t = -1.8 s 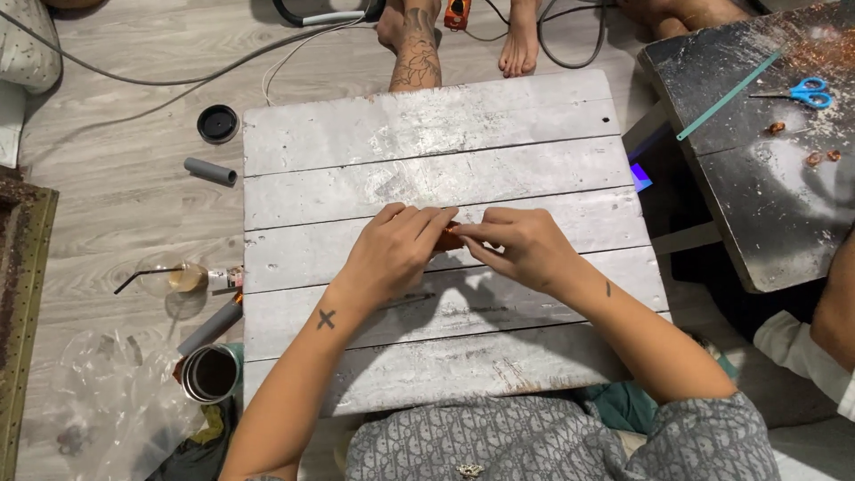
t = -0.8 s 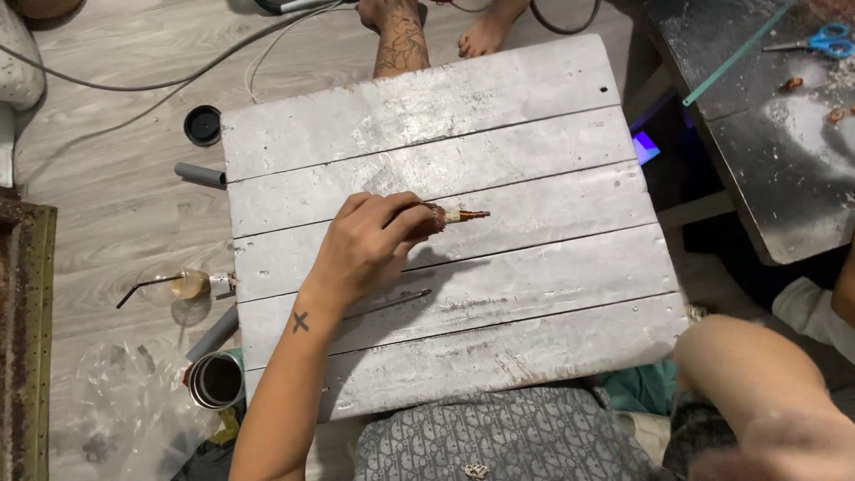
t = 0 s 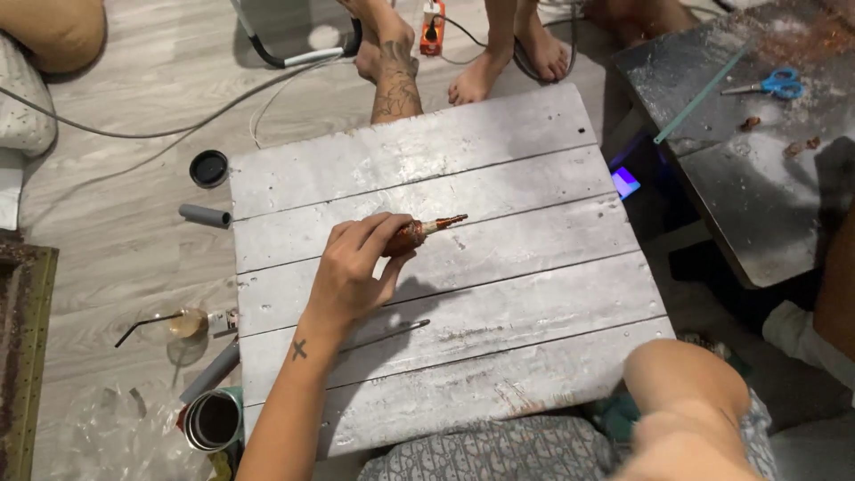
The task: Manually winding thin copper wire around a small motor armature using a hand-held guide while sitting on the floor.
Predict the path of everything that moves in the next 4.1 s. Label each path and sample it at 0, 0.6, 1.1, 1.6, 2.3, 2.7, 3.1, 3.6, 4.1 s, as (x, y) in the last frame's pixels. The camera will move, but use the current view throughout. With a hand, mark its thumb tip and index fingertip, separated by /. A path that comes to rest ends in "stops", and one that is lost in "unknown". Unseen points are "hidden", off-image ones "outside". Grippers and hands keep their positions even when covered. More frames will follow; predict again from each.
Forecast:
copper-wound motor armature: (405, 237) (433, 259) (448, 277) (445, 273) (432, 257) (432, 258) (430, 253) (423, 244) (445, 267)
left hand: (416, 247)/(414, 213) (437, 265)/(440, 236) (437, 281)/(451, 255) (437, 287)/(450, 250) (433, 275)/(438, 241) (435, 279)/(437, 241) (432, 274)/(431, 238) (431, 263)/(424, 229) (437, 278)/(450, 242)

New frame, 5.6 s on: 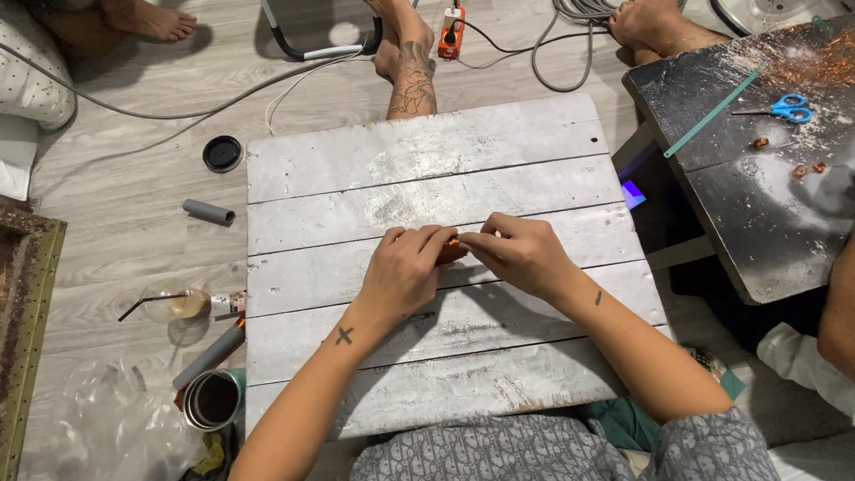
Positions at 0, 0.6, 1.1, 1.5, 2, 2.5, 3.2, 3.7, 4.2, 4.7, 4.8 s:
copper-wound motor armature: (450, 250) (458, 258) (466, 264) (426, 230) (374, 153) (379, 154) (412, 195) (427, 242) (435, 242) (434, 250) (430, 250)
left hand: (441, 255)/(455, 226) (458, 261)/(475, 247) (460, 266)/(476, 239) (449, 250)/(442, 205) (373, 156)/(372, 127) (377, 152)/(369, 129) (415, 219)/(382, 123) (408, 275)/(419, 205) (418, 266)/(419, 227) (417, 267)/(432, 225) (415, 263)/(431, 225)
right hand: (472, 234)/(466, 239) (475, 241)/(472, 241) (470, 240)/(468, 246) (466, 241)/(457, 228) (399, 231)/(389, 151) (398, 215)/(386, 190) (443, 225)/(428, 208) (468, 254)/(455, 237) (465, 252)/(457, 237) (457, 255)/(458, 249) (454, 254)/(451, 241)

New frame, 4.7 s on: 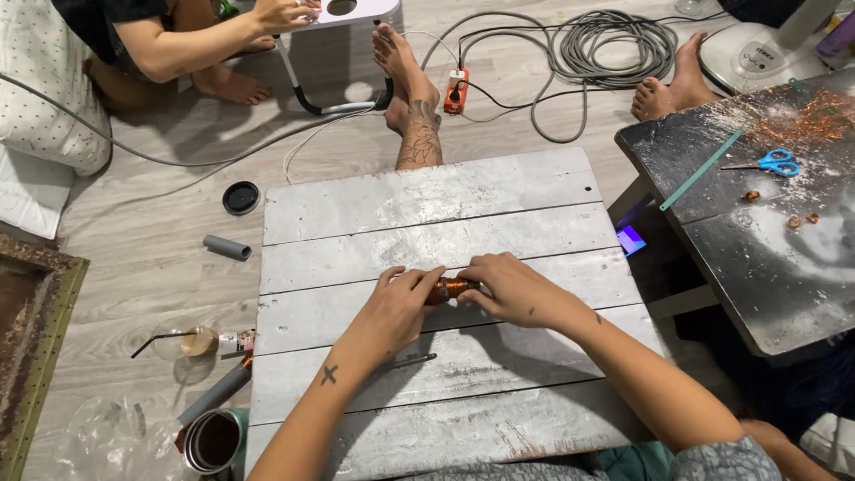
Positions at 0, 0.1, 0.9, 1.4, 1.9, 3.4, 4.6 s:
copper-wound motor armature: (442, 289) (438, 288) (420, 260) (411, 257) (437, 284) (442, 289) (446, 319)
left hand: (426, 304)/(441, 264) (424, 300)/(440, 264) (425, 275)/(413, 241) (417, 270)/(405, 239) (442, 298)/(444, 265) (429, 298)/(439, 271) (449, 331)/(452, 303)
right hand: (464, 294)/(465, 288) (461, 293)/(459, 280) (456, 264)/(448, 229) (451, 282)/(448, 283) (473, 262)/(465, 271) (465, 281)/(460, 285) (465, 283)/(457, 286)

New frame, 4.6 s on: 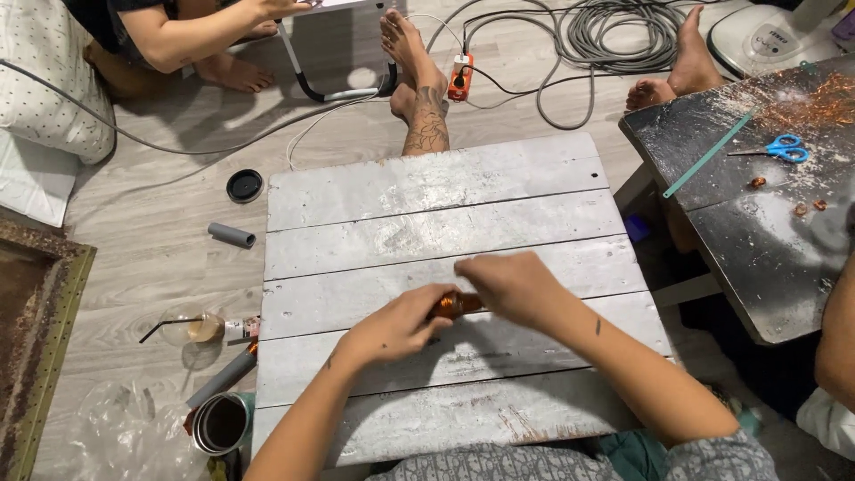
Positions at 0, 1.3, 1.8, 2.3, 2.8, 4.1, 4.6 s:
copper-wound motor armature: (448, 305) (422, 265) (433, 281) (438, 293) (425, 260) (442, 283) (444, 298)
left hand: (451, 317)/(454, 289) (424, 282)/(428, 257) (432, 303)/(448, 273) (443, 307)/(446, 286) (430, 276)/(428, 240) (443, 302)/(461, 260) (447, 312)/(453, 290)
right hand: (467, 269)/(459, 271) (469, 275)/(455, 274) (470, 261)/(452, 262) (470, 255)/(464, 258) (460, 260)/(451, 255) (464, 255)/(454, 255) (467, 270)/(465, 284)

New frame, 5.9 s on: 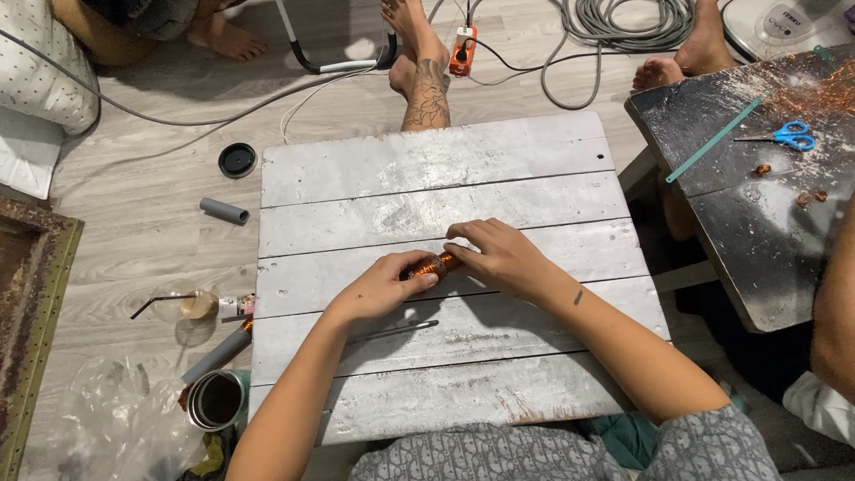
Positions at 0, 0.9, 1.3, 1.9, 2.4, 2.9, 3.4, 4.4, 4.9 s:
copper-wound motor armature: (429, 269) (425, 269) (431, 281) (432, 291) (434, 279) (437, 270) (441, 267) (435, 259) (437, 261)
left hand: (434, 279)/(437, 263) (437, 277)/(438, 265) (437, 285)/(441, 289) (443, 288)/(445, 298) (450, 291)/(450, 289) (451, 282)/(449, 255) (455, 277)/(452, 255) (414, 285)/(441, 244) (424, 263)/(437, 248)
right hand: (449, 261)/(452, 246) (447, 257)/(438, 248) (446, 263)/(439, 255) (452, 265)/(440, 261) (456, 258)/(445, 254) (456, 250)/(446, 245) (463, 247)/(453, 239) (457, 238)/(444, 231) (455, 237)/(442, 229)

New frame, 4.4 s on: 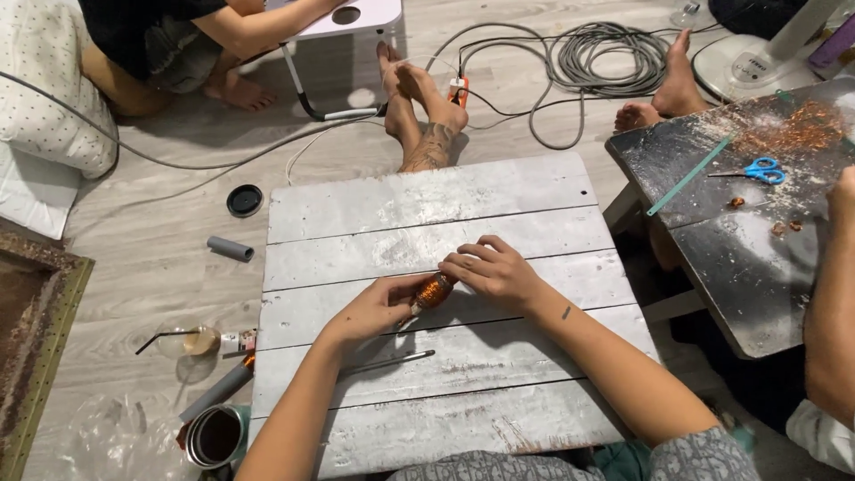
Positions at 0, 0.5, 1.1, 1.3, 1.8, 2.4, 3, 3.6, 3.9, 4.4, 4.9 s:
copper-wound motor armature: (432, 291) (433, 293) (429, 290) (427, 290) (425, 285) (424, 281) (430, 277) (432, 278) (433, 279) (430, 277) (436, 270)
left hand: (412, 317)/(437, 277) (421, 295)/(434, 281) (415, 286)/(416, 289) (412, 285)/(413, 287) (412, 288)/(412, 287) (412, 287)/(414, 282) (417, 295)/(416, 280) (422, 296)/(415, 274) (418, 289)/(418, 277) (425, 290)/(416, 271) (426, 283)/(427, 253)
right hand: (452, 271)/(439, 264) (449, 270)/(437, 263) (447, 271)/(436, 265) (447, 272)/(436, 264) (448, 268)/(434, 260) (451, 272)/(438, 259) (568, 287)/(505, 297) (450, 292)/(447, 263) (450, 290)/(447, 264) (449, 286)/(448, 263) (453, 277)/(454, 263)

